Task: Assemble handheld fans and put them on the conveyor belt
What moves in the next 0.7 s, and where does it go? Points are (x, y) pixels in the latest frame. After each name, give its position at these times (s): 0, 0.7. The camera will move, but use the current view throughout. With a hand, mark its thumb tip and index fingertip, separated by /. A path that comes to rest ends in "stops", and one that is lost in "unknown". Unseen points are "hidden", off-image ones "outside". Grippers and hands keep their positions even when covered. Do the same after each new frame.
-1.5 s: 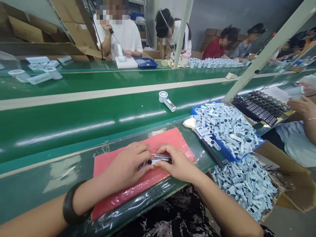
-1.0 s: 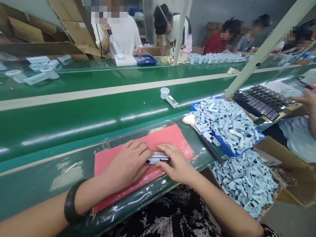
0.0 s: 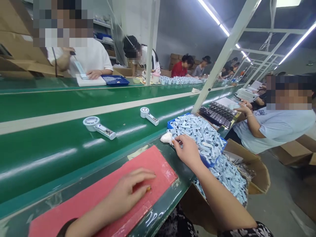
small light blue cover plate: (172, 140) (133, 162)
left hand: (147, 183)/(156, 179) (131, 156)/(127, 155)
right hand: (173, 142)/(173, 142) (129, 155)/(129, 156)

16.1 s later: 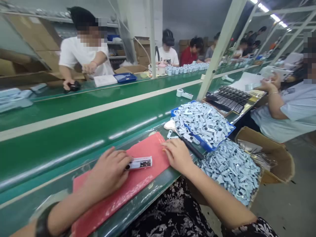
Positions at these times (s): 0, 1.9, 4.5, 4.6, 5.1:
light blue handheld fan: (136, 163) (147, 106) stops
light blue handheld fan: hidden (79, 164) (129, 170) (128, 177) (127, 176)
small light blue cover plate: (173, 138) (131, 170) (134, 167) (130, 172) (126, 175)
left hand: (126, 164)/(134, 159) (73, 164)/(84, 150) (131, 173)/(135, 168) (125, 177)/(130, 172) (122, 175)/(128, 165)
right hand: (165, 149)/(161, 146) (134, 173)/(135, 165) (134, 172)/(130, 164) (134, 175)/(127, 167) (132, 175)/(125, 170)

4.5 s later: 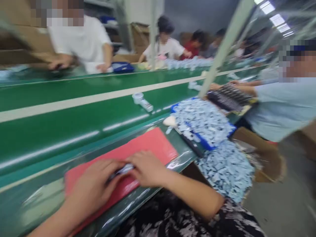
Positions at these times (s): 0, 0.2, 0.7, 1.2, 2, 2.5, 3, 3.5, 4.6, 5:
light blue handheld fan: (120, 171) (119, 179) (117, 178) (111, 135) (129, 112) stops
light blue handheld fan: hidden hidden hidden hidden hidden outside (22, 149) (128, 161) (121, 164) (124, 171)
small light blue cover plate: (127, 169) (123, 175) (119, 179) hidden hidden hidden hidden hidden hidden hidden
small light blue cover plate: (169, 130) (169, 130) (169, 130) (167, 130) (137, 149) (110, 166) (115, 159) (148, 149) (128, 165) (129, 175)
left hand: (123, 176)/(128, 170) (115, 180)/(121, 175) (112, 178)/(120, 166) (103, 127)/(108, 131) outside unknown
right hand: (126, 174)/(121, 165) (125, 178)/(118, 169) (124, 177)/(116, 172) (168, 133)/(164, 133) unknown

